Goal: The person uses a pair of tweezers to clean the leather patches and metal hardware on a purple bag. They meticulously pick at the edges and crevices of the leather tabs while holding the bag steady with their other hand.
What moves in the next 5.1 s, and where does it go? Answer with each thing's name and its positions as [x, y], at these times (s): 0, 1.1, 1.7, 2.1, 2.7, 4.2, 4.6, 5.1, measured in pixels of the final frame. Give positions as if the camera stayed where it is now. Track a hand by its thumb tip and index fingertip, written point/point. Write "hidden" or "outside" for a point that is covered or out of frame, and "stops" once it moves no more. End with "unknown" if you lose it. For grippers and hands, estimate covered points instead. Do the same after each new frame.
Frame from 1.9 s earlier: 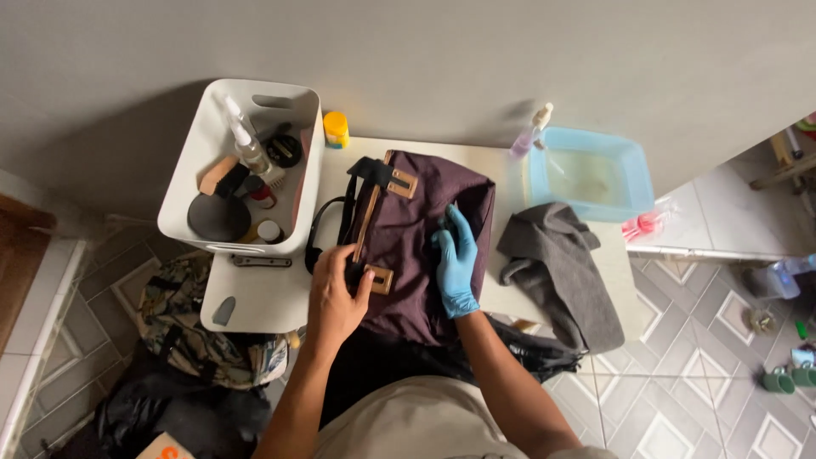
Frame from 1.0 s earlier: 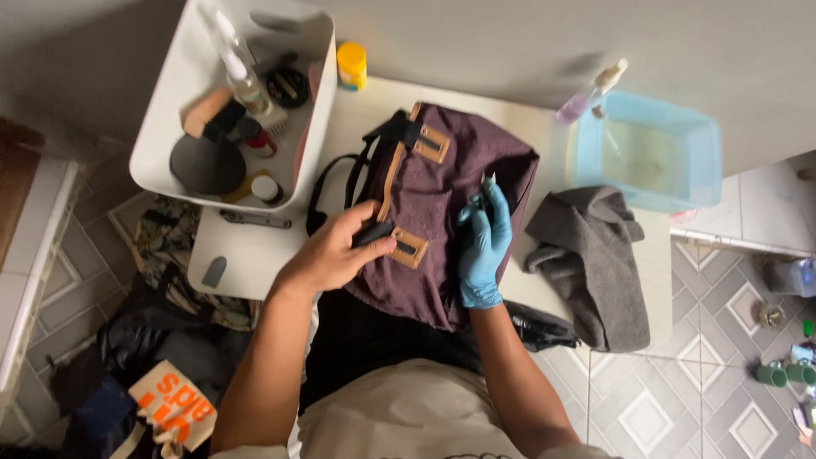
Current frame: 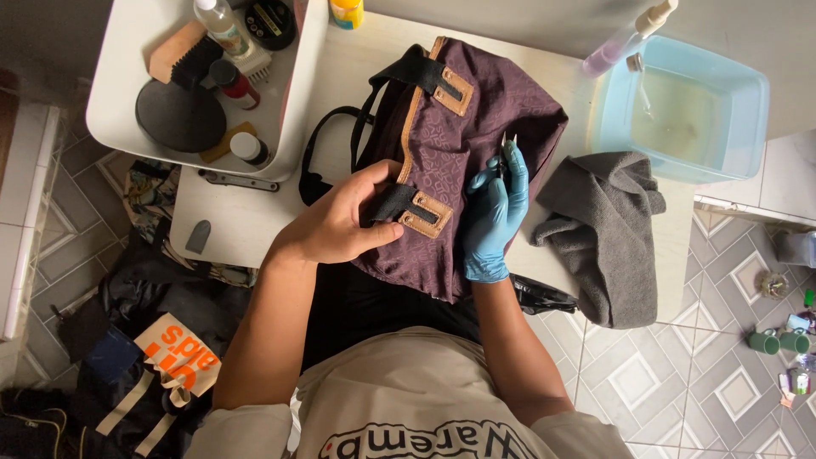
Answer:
purple bag with leather tabs: [455, 170] [453, 171] [446, 172] [442, 176] [442, 176] [446, 187] [447, 187] [455, 173]
black metal tweezers: [506, 163] [504, 165] [502, 163] [499, 164] [501, 163] [527, 156] [553, 60] [538, 52]
left hand: [403, 226]/[424, 182] [392, 224]/[412, 186] [359, 216]/[340, 185] [366, 227]/[356, 220] [332, 234]/[336, 226] [472, 112]/[455, 111] [486, 61]/[474, 63] [467, 82]/[453, 97]
right hand: [496, 180]/[511, 147] [495, 179]/[510, 147] [493, 179]/[507, 148] [492, 179]/[504, 148] [490, 175]/[505, 146] [510, 168]/[531, 140] [514, 72]/[575, 13] [520, 59]/[545, 17]

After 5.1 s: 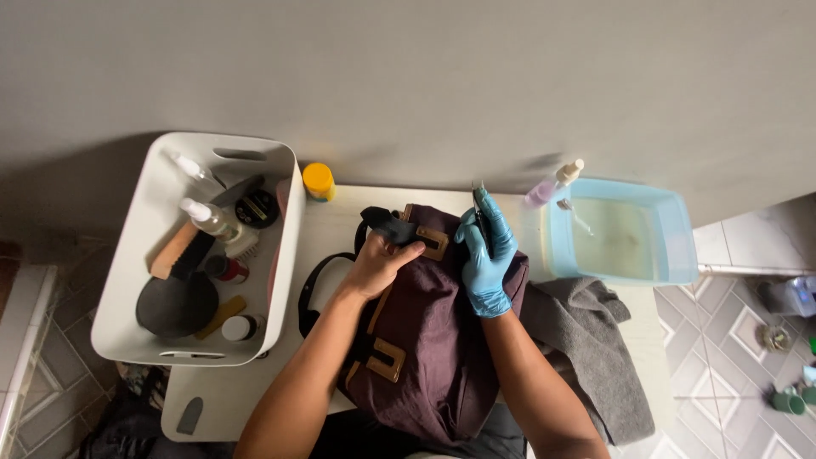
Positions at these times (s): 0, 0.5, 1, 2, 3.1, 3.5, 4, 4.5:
black metal tweezers: [482, 217] [488, 226] [482, 245] [479, 233] [478, 235] [474, 236] [465, 237] [462, 241]
left hand: [427, 244]/[418, 256] [425, 255]/[425, 260] [420, 251]/[428, 227] [397, 243]/[403, 242] [408, 244]/[412, 246] [402, 242]/[413, 244] [414, 251]/[408, 254] [414, 250]/[411, 257]
right hand: [468, 222]/[482, 192] [457, 230]/[492, 197] [464, 245]/[471, 219] [469, 232]/[464, 218] [454, 234]/[457, 221] [451, 235]/[453, 223] [443, 239]/[447, 226] [437, 245]/[442, 231]

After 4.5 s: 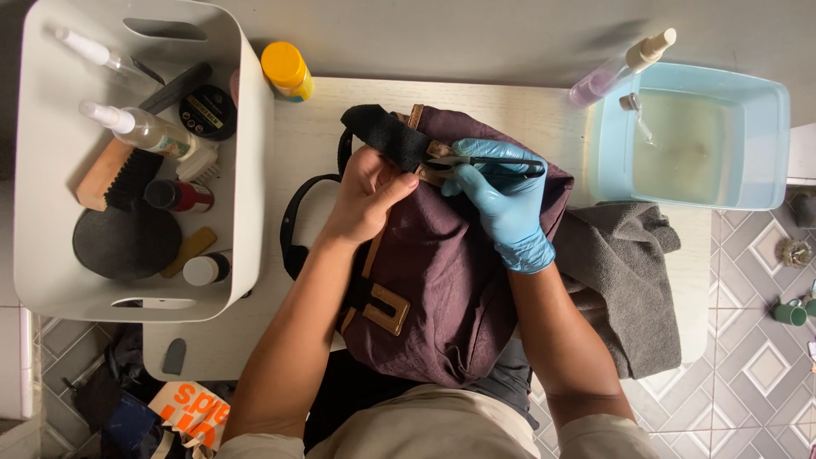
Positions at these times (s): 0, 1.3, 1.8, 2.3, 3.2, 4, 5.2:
left hand: [420, 177]/[415, 187] [393, 170]/[404, 158] [408, 164]/[389, 188] [411, 160]/[375, 196] stops
right hand: [450, 169]/[458, 150] [471, 157]/[464, 143] [448, 163]/[451, 147] stops

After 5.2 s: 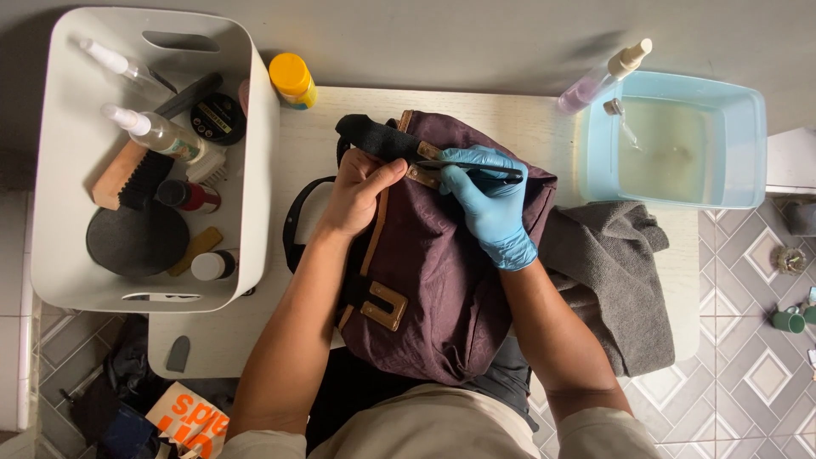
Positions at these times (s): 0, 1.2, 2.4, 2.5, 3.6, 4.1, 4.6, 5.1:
black metal tweezers: [469, 167] [474, 163] [475, 162] [475, 162] [490, 168] [473, 166] stops
left hand: [406, 164]/[374, 197] [418, 164]/[384, 201] [416, 169]/[408, 197] [416, 169]/[406, 197] [406, 163]/[393, 196] [413, 162]/[384, 199] [410, 167]/[400, 195] [408, 168]/[415, 182]

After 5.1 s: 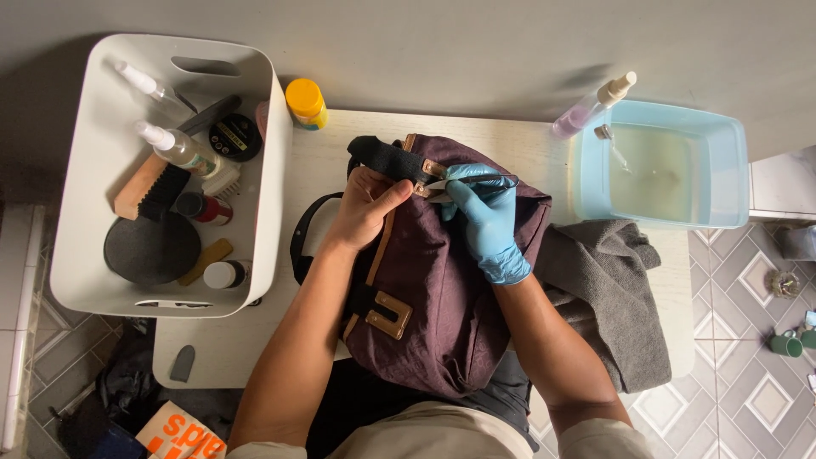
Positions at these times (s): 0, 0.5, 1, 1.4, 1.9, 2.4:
left hand: [412, 185]/[418, 198] [410, 183]/[400, 209] [407, 185]/[404, 204] [406, 185]/[400, 208] [409, 184]/[399, 210] [412, 184]/[408, 207]

